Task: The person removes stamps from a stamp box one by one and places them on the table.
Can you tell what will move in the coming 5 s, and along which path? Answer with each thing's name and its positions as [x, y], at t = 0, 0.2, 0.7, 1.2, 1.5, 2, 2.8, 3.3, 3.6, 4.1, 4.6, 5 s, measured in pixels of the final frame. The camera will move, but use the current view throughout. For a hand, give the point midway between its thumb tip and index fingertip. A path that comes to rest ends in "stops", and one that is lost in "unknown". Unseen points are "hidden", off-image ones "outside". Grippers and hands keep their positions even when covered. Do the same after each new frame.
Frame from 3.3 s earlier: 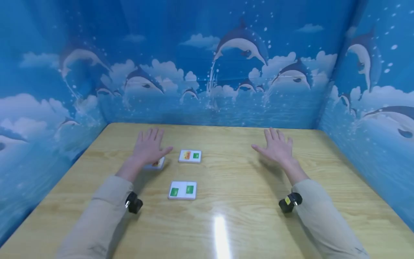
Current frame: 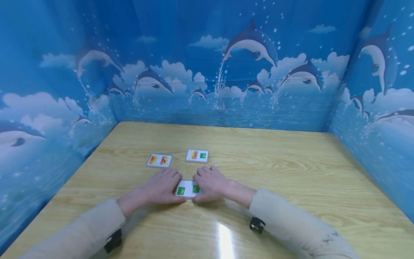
clear plastic box lid: [188, 189] [188, 189] [188, 188] [189, 187] [192, 183] [206, 179] [226, 180] [228, 187] stops
right hand: [192, 190] [192, 191] [192, 189] [193, 187] [199, 185] [211, 180] [232, 181] [233, 189] [232, 190] [231, 190] [229, 178] [223, 164]

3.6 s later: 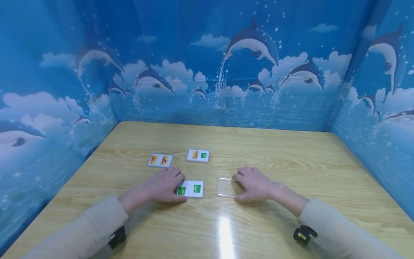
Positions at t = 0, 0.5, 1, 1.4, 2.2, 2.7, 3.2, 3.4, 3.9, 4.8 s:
right hand: [233, 190] [233, 190] [230, 178] [225, 164] [201, 165] [196, 177] [195, 184] [195, 186] [196, 188] [197, 183]

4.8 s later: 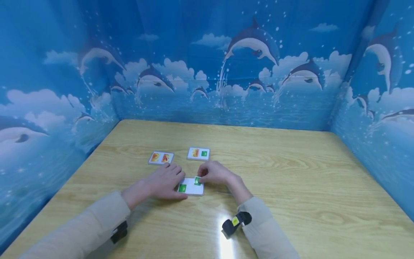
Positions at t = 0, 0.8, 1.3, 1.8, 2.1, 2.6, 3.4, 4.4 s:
green stamp: [197, 181] [201, 170] stops
right hand: [197, 181] [204, 169] [203, 170] [203, 168] [202, 168] [191, 171] [184, 182] [184, 185]

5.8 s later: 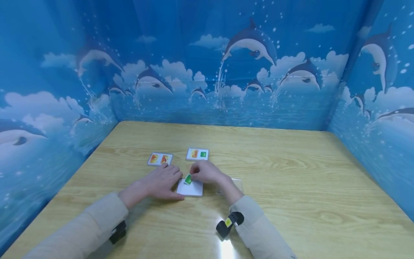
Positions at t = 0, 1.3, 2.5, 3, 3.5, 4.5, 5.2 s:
green stamp: [188, 179] [189, 168] [187, 173] stops
left hand: [182, 189] [182, 189] [183, 189] [183, 188] [188, 178] [209, 171] [221, 182]
right hand: [190, 178] [191, 166] [189, 169] [194, 162] [201, 159] [229, 169] [234, 182]

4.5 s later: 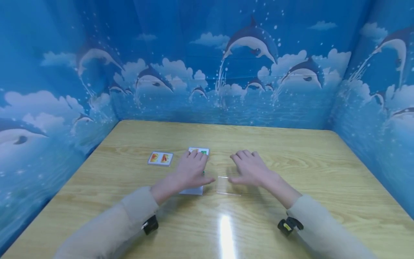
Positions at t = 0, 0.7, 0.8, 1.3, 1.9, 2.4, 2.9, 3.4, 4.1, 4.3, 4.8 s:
clear plastic box lid: [229, 186] [229, 186] [229, 186] [228, 186] [223, 178] [214, 175] [202, 177] [192, 179] [190, 185] stops
left hand: [209, 170] [221, 182] [221, 183] [220, 188] [215, 179] [207, 175] [194, 178] [187, 180] [185, 185] stops
right hand: [230, 168] [235, 181] [235, 182] [235, 188] [229, 178] [220, 176] [208, 178] [200, 183] [197, 186] stops

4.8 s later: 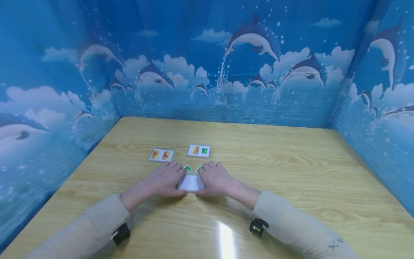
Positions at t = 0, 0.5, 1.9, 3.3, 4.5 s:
left hand: [186, 183] [186, 183] [188, 183] [190, 149] [191, 148]
right hand: [198, 184] [197, 185] [197, 183] [213, 158] [207, 147]

